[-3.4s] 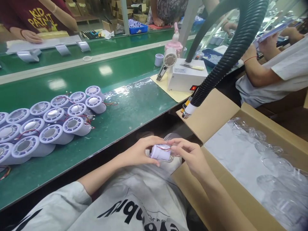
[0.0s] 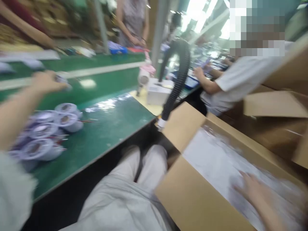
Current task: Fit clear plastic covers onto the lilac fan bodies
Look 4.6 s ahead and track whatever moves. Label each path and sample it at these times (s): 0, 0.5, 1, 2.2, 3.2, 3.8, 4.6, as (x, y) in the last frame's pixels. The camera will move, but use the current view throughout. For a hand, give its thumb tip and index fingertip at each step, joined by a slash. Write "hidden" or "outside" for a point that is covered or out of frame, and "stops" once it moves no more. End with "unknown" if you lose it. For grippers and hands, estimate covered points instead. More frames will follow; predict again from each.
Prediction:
lilac fan body: hidden hidden (115, 147) (145, 172) (147, 175) (158, 140) (148, 168)
clear plastic cover: hidden hidden (162, 172) (153, 173) (152, 176) (160, 143) (155, 170)

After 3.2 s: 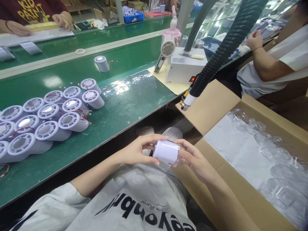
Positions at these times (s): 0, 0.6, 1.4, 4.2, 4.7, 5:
lilac fan body: (167, 151) (178, 120) (169, 145) (108, 59) stops
clear plastic cover: (172, 153) (180, 124) (176, 147) (109, 61) stops
lilac fan body: (93, 99) (93, 99) (93, 99) hidden (113, 105) (156, 150)
clear plastic cover: hidden hidden hidden hidden (205, 136) (173, 138)
left hand: (161, 166)/(169, 138) (182, 119)/(182, 110) (164, 159)/(174, 133) (95, 58)/(96, 62) (114, 98)/(117, 101) (165, 136)/(166, 145)
right hand: (177, 148)/(172, 145) (187, 119)/(180, 121) (178, 157)/(178, 142) unknown

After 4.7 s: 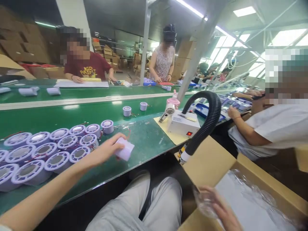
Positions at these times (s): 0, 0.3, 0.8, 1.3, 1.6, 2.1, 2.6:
lilac fan body: (125, 149) (153, 208) (161, 208) (161, 211) (161, 217) (161, 220) (162, 221)
clear plastic cover: (205, 202) (171, 195) (171, 216) (170, 217) (169, 222) (169, 224) (169, 226)
left hand: (128, 144)/(128, 144) (164, 192)/(164, 204) outside/(168, 199) outside/(168, 195) outside/(170, 200) outside/(170, 203) outside/(169, 205)
right hand: (214, 201)/(202, 190) (167, 206)/(161, 184) (173, 206)/(173, 225) outside/(168, 207) outside/(170, 207) (174, 227)/(171, 211) (178, 208)/(167, 225)

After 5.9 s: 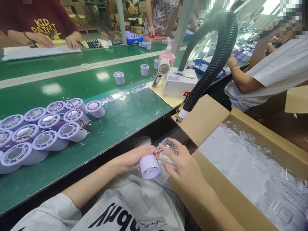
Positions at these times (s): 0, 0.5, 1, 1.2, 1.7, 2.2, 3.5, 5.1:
lilac fan body: hidden (150, 158) (149, 160) (151, 159) (157, 160) (159, 164) (160, 166) hidden
clear plastic cover: (168, 153) (167, 152) (165, 158) (165, 160) (165, 162) (167, 165) (165, 169) hidden
right hand: (166, 162)/(159, 149) (164, 160)/(160, 152) (162, 164)/(157, 160) (158, 166)/(157, 165) (169, 161)/(168, 160) (167, 175)/(165, 156) (171, 155)/(162, 168) (209, 162)/(207, 153)

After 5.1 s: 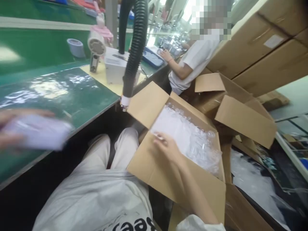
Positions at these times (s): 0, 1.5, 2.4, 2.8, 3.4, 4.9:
lilac fan body: hidden hidden (104, 163) (105, 160) (107, 166) (125, 124)
clear plastic cover: hidden (126, 152) (116, 160) (116, 158) (115, 165) (127, 126)
right hand: (156, 141)/(155, 134) (129, 155)/(120, 145) (118, 149)/(117, 158) (116, 169)/(112, 158) (119, 164)/(116, 155) (129, 122)/(121, 130)

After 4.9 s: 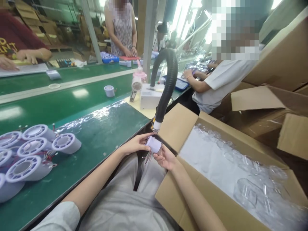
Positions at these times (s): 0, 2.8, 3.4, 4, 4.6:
lilac fan body: (154, 144) (84, 100) stops
clear plastic cover: (156, 147) (84, 102) stops
lilac fan body: (66, 143) (105, 153) (131, 188) (130, 194) (141, 181)
clear plastic cover: hidden hidden (149, 173) (150, 177) (149, 183)
left hand: (152, 151)/(154, 134) (101, 147)/(106, 144) (138, 173)/(144, 178) (140, 180)/(143, 188) (144, 199)/(147, 169)

